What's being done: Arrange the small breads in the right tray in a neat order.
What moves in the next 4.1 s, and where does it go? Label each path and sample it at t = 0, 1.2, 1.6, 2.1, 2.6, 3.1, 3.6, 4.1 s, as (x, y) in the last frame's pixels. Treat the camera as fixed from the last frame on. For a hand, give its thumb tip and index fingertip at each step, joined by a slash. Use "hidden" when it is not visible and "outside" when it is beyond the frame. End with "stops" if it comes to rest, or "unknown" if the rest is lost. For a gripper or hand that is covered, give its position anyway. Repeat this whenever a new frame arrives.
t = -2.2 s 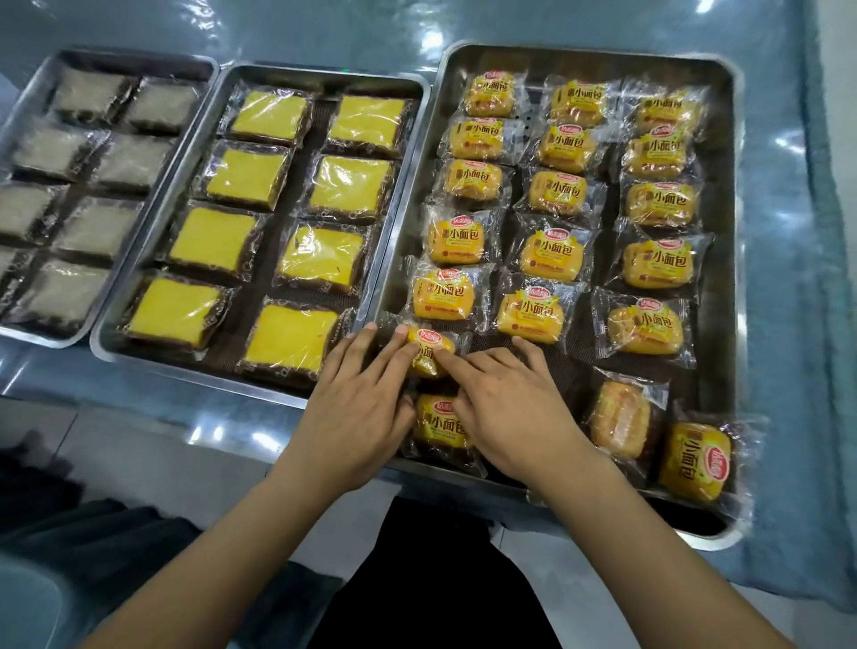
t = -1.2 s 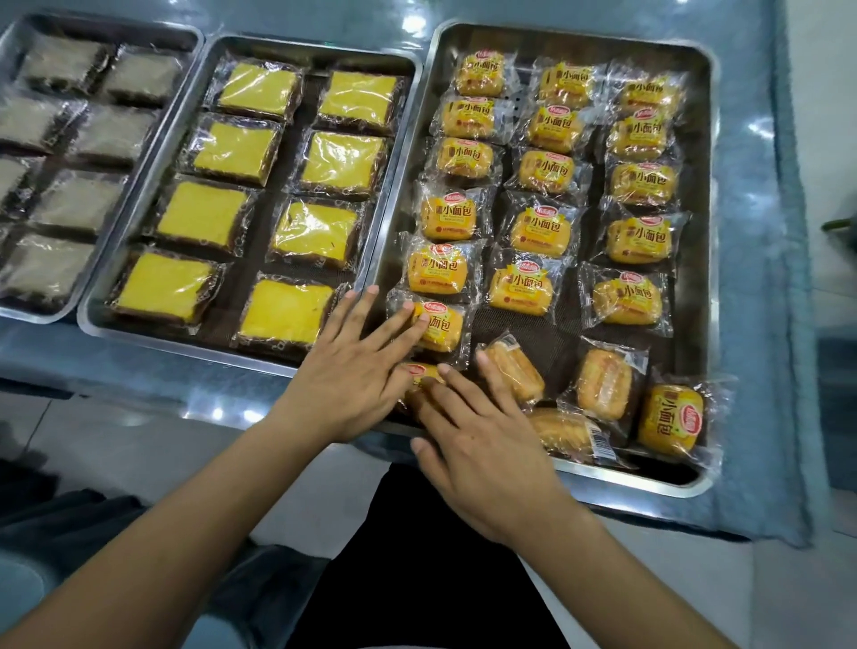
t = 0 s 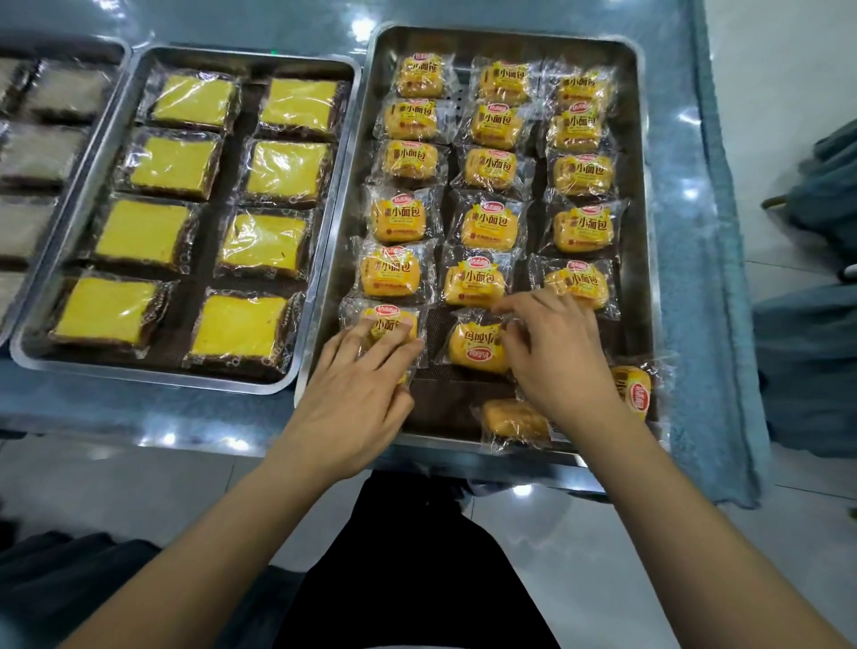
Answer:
wrapped small yellow bread: (516, 420) (516, 420) (516, 420) (516, 420) (516, 420) (521, 416) (515, 405) (477, 398)
left hand: (411, 385)/(425, 340) (475, 380)/(470, 346) (493, 418)/(478, 372) (480, 406)/(464, 361) (471, 412)/(483, 352) (488, 420)/(491, 380) (463, 414)/(480, 371) (483, 439)/(481, 386)
right hand: (512, 330)/(501, 315) (500, 352)/(507, 343) (513, 363)/(495, 348) (512, 396)/(510, 372) (564, 405)/(544, 369) (562, 410)/(559, 394) (551, 387)/(540, 377) (517, 383)/(511, 359)

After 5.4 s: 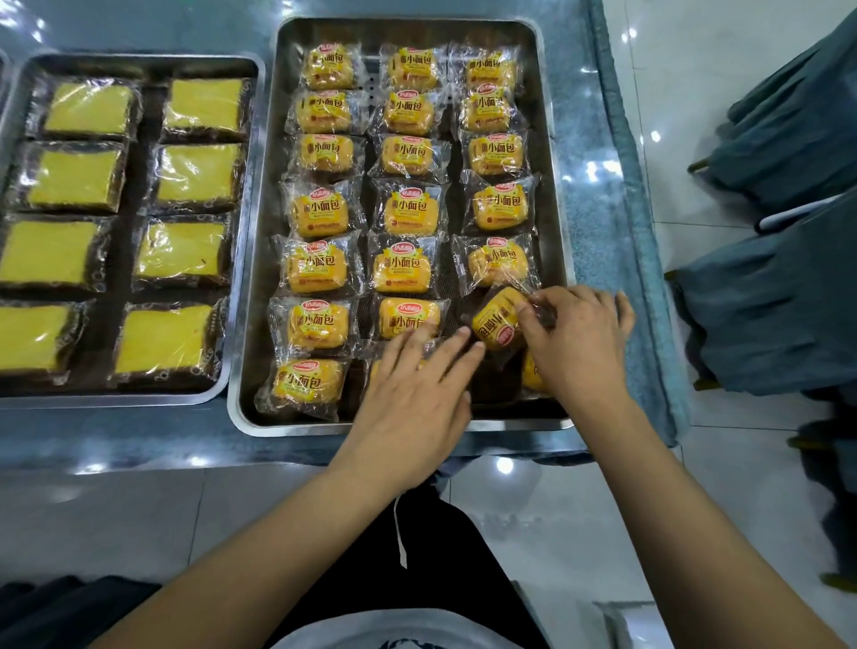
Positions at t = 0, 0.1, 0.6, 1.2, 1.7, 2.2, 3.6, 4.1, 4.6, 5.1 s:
wrapped small yellow bread: (499, 318) (504, 312) (497, 332) (483, 336) (488, 336) (502, 354) (503, 378) (503, 378) (494, 372) (507, 364)
wrapped small yellow bread: (540, 367) (540, 367) (555, 345) (559, 348) (554, 350) (549, 324) (532, 317) (508, 304) (498, 306) (498, 306)
wrapped small yellow bread: (497, 262) (497, 262) (497, 262) (497, 262) (497, 262) (497, 262) (497, 262) (492, 250) stops
left hand: (470, 391)/(481, 339) (487, 376)/(502, 318) (473, 356)/(480, 302) (466, 361)/(483, 316) (477, 367)/(492, 334) (510, 392)/(505, 362) (520, 357)/(522, 294) (490, 354)/(498, 297) (458, 363)/(472, 320) (477, 396)/(483, 360)
right hand: (522, 300)/(536, 301) (524, 301)/(532, 297) (529, 326)/(530, 318) (501, 381)/(509, 346) (551, 384)/(567, 360) (563, 352)/(563, 314) (542, 335)/(542, 306) (527, 317)/(515, 290) (518, 357)/(516, 330) (523, 393)/(517, 364)

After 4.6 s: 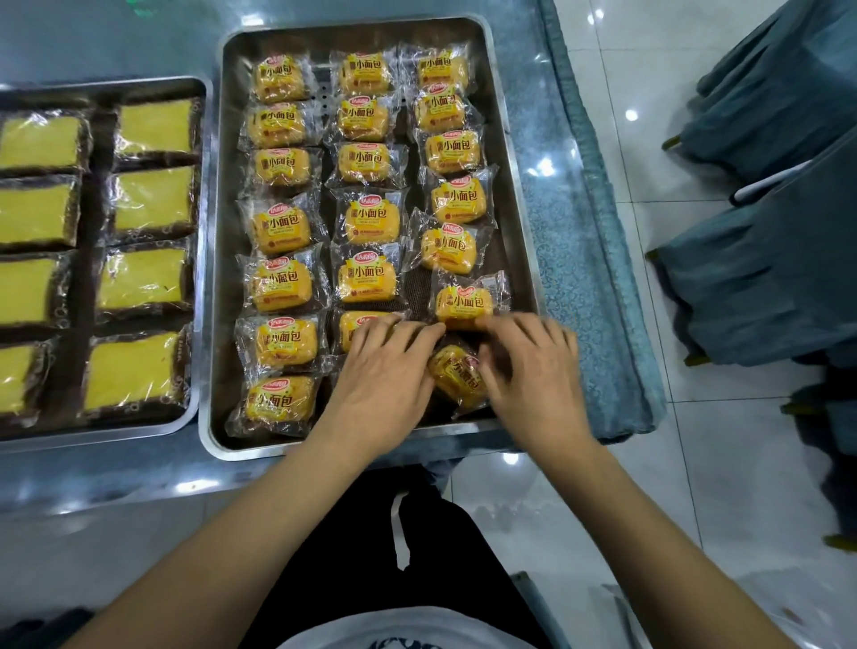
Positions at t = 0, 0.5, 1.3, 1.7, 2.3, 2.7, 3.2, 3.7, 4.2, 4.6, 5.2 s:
wrapped small yellow bread: (363, 390) (363, 390) (372, 393) (375, 395) (374, 391) (376, 391) (381, 393) (381, 393) (381, 393) (381, 393) hidden
wrapped small yellow bread: (458, 375) (472, 365) (474, 373) (479, 379) (484, 379) (484, 379) (484, 379) (484, 379) (484, 379) (484, 379) hidden
left hand: (424, 368)/(436, 324) (445, 400)/(451, 362) (392, 420)/(393, 371) (411, 442)/(398, 375) (340, 436)/(338, 381) (320, 457)/(307, 410) (310, 372)/(314, 330) (318, 364)/(321, 323) (325, 260)/(329, 224) (313, 148)/(309, 112) (309, 111)/(296, 65)
right hand: (483, 357)/(480, 330) (491, 393)/(486, 363) (460, 395)/(458, 351) (460, 409)/(457, 363) (398, 411)/(389, 368) (373, 425)/(368, 394) (346, 359)/(345, 320) (422, 323)/(435, 299) (414, 235)/(423, 210) (404, 115)/(416, 94) (339, 82)/(344, 52)

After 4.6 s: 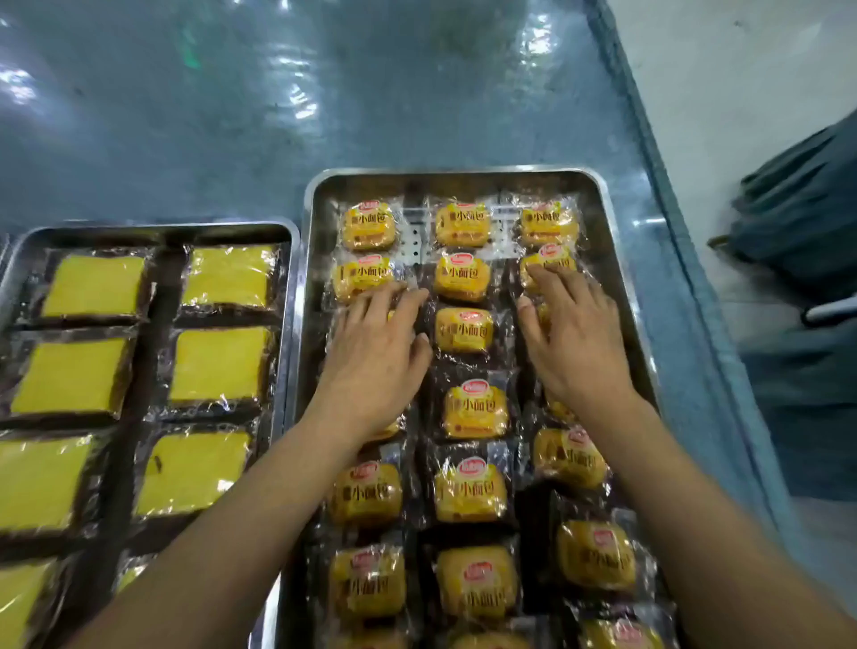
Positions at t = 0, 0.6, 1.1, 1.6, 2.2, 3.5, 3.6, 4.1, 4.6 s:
left hand: (419, 327)/(416, 282) (405, 264)/(394, 214) (391, 300)/(386, 264) (403, 310)/(389, 263) (393, 340)/(385, 302) (400, 445)/(391, 390) (397, 454)/(386, 404) (399, 453)/(378, 399) (379, 508)/(374, 459)
right hand: (526, 294)/(535, 263) (445, 241)/(448, 204) (529, 244)/(536, 226) (452, 300)/(448, 264) (532, 291)/(538, 259) (549, 349)/(558, 320) (533, 365)/(540, 330) (458, 445)/(464, 397) (542, 431)/(557, 388)

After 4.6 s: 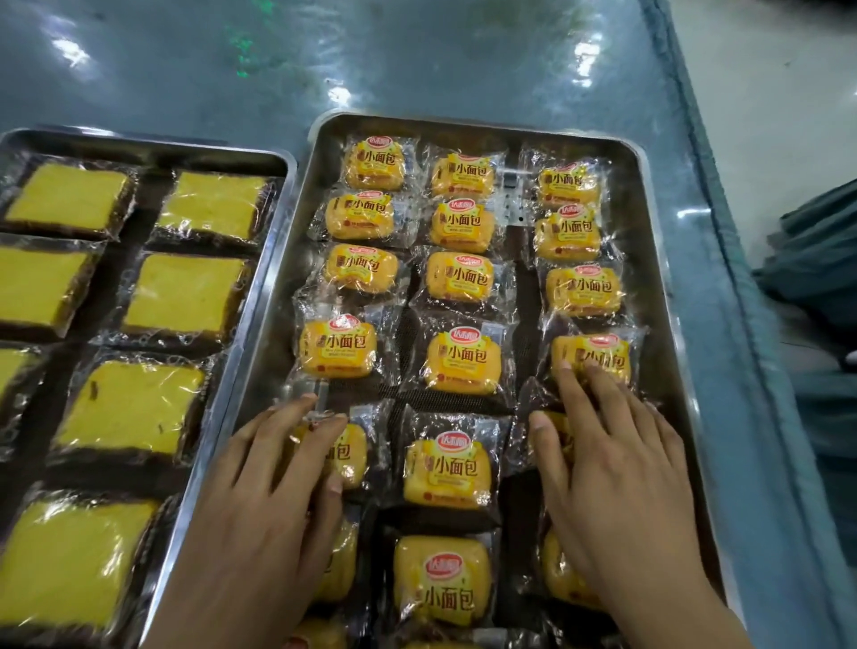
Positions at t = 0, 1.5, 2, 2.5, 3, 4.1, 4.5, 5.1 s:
wrapped small yellow bread: (325, 559) (325, 559) (310, 564) (312, 535) (311, 527) stops
wrapped small yellow bread: (576, 569) (576, 569) (576, 569) (576, 569) (596, 564) (591, 575) stops
wrapped small yellow bread: (569, 438) (594, 457) (588, 463) stops
left hand: (329, 483)/(335, 427) (493, 575)/(487, 470) outside/(352, 575) outside/(336, 585) outside/(434, 633) outside outside/(370, 641) (355, 598)/(358, 512)
right hand: (542, 418)/(566, 375) (555, 541)/(550, 456) (499, 617)/(502, 500) outside/(432, 601) outside/(557, 578) outside outside/(588, 586) (532, 424)/(552, 365)

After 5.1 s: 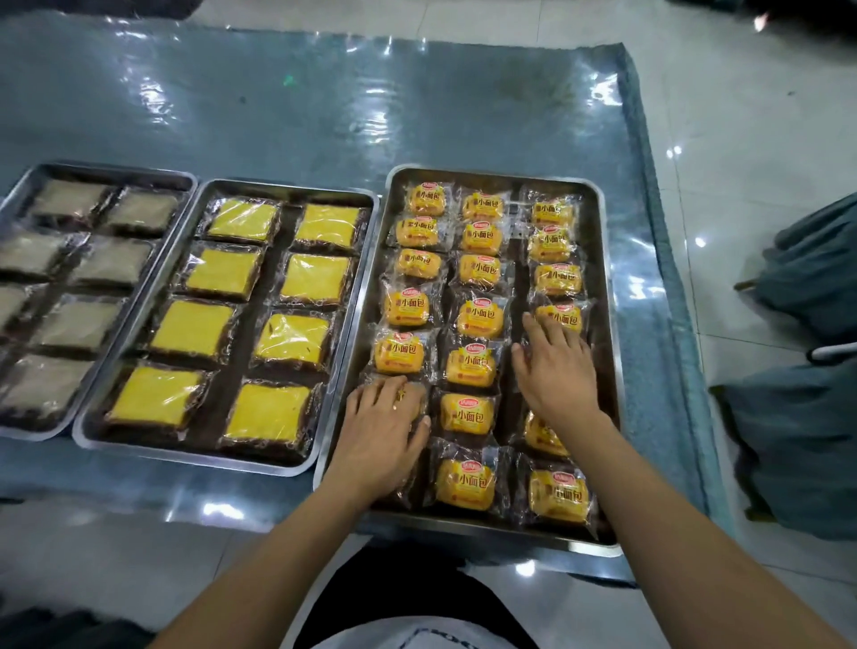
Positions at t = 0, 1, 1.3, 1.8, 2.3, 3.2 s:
left hand: (424, 414)/(422, 385) (441, 292)/(431, 265) (441, 270)/(431, 237) (431, 255)/(426, 221) (431, 259)/(428, 224) (429, 247)/(430, 221)
right hand: (516, 343)/(530, 316) (466, 288)/(476, 259) (467, 284)/(479, 255) (467, 284)/(478, 257) (457, 248)/(463, 223) (457, 219)/(461, 196)

